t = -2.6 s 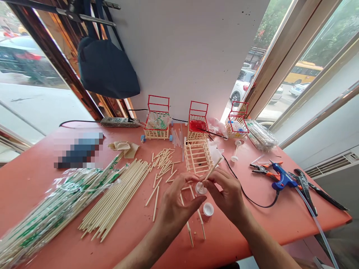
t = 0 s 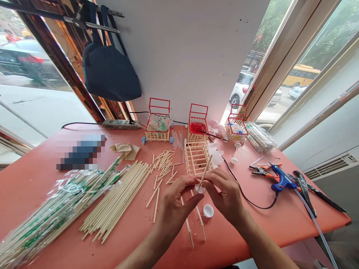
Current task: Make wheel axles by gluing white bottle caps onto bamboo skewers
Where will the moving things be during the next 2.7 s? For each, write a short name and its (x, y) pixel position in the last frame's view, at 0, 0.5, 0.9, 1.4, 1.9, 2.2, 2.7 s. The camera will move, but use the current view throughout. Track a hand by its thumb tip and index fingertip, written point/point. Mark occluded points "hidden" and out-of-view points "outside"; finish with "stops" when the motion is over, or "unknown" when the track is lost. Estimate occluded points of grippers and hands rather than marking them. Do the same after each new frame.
right hand: (204, 180)/(198, 183) (203, 180)/(198, 183) (202, 179)/(199, 184) (202, 179)/(203, 187) (202, 180)/(205, 189) stops

